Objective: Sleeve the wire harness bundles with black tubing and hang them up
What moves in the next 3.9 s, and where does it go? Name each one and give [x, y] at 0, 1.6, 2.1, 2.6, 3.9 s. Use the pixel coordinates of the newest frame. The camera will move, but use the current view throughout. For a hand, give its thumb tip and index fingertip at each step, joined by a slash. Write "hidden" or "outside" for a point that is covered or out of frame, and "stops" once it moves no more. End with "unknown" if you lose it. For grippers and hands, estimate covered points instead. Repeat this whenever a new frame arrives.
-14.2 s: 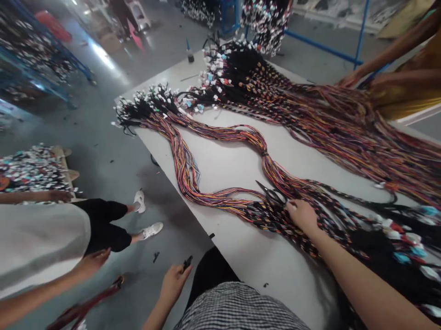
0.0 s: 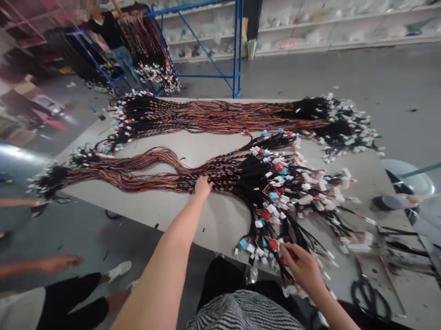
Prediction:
bundle of multicolored wire harnesses: [196, 174] [184, 169] stops
single wire harness with connectors: hidden [313, 218] outside outside [372, 227]
right hand: [280, 249]/[278, 247] outside unknown

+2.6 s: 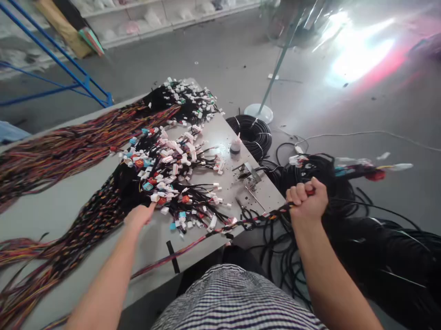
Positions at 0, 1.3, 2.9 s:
single wire harness with connectors: [255, 221] [234, 180] [234, 178]
left hand: [159, 197]/[156, 204] [240, 180]/[241, 180] [240, 173]/[240, 180]
right hand: [310, 178]/[309, 192] [271, 176]/[271, 177] [251, 179]/[243, 187]

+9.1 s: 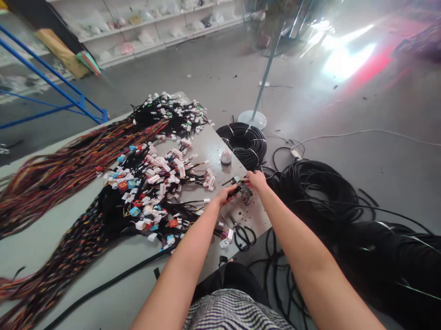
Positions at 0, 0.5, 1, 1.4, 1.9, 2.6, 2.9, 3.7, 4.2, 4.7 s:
black scissors: [241, 235] [241, 235] [241, 235] [241, 235] [241, 235] [241, 235] [241, 235] [250, 234] [244, 217] [237, 212]
single wire harness with connectors: [233, 192] [238, 190] [230, 191] [227, 195] [227, 194] [234, 189] [233, 191] [224, 198] stops
black tubing sleeve: [114, 280] [111, 278] [114, 276] [115, 276] [200, 253] [202, 244] [201, 250] [197, 253] stops
left hand: [237, 183]/[238, 190] [242, 192]/[236, 195] unknown
right hand: [252, 175]/[252, 174] [267, 163]/[267, 167] [250, 151]/[255, 163] [241, 161]/[246, 173] [251, 158]/[254, 167] [240, 177]/[239, 177] [241, 183]/[243, 180] [248, 240]/[255, 238] [238, 210]/[239, 223] [231, 202]/[231, 217]

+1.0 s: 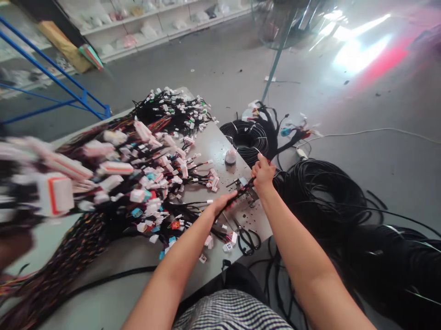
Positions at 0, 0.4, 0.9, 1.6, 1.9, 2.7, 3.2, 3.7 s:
black scissors: [245, 237] [245, 237] [245, 237] [245, 237] [245, 237] [254, 237] [249, 221] [242, 216]
single wire harness with connectors: [236, 194] [232, 197] [232, 196] [239, 191] [238, 193] [228, 200] stops
black tubing sleeve: [114, 281] [116, 281] [203, 258] [205, 249] [205, 254] [200, 258] stops
right hand: [258, 152]/[263, 165] [248, 163]/[253, 175] [258, 159]/[261, 168] [246, 179]/[245, 179] [247, 185]/[249, 181] [253, 244]/[260, 242] [244, 213]/[244, 227] [236, 205]/[236, 220]

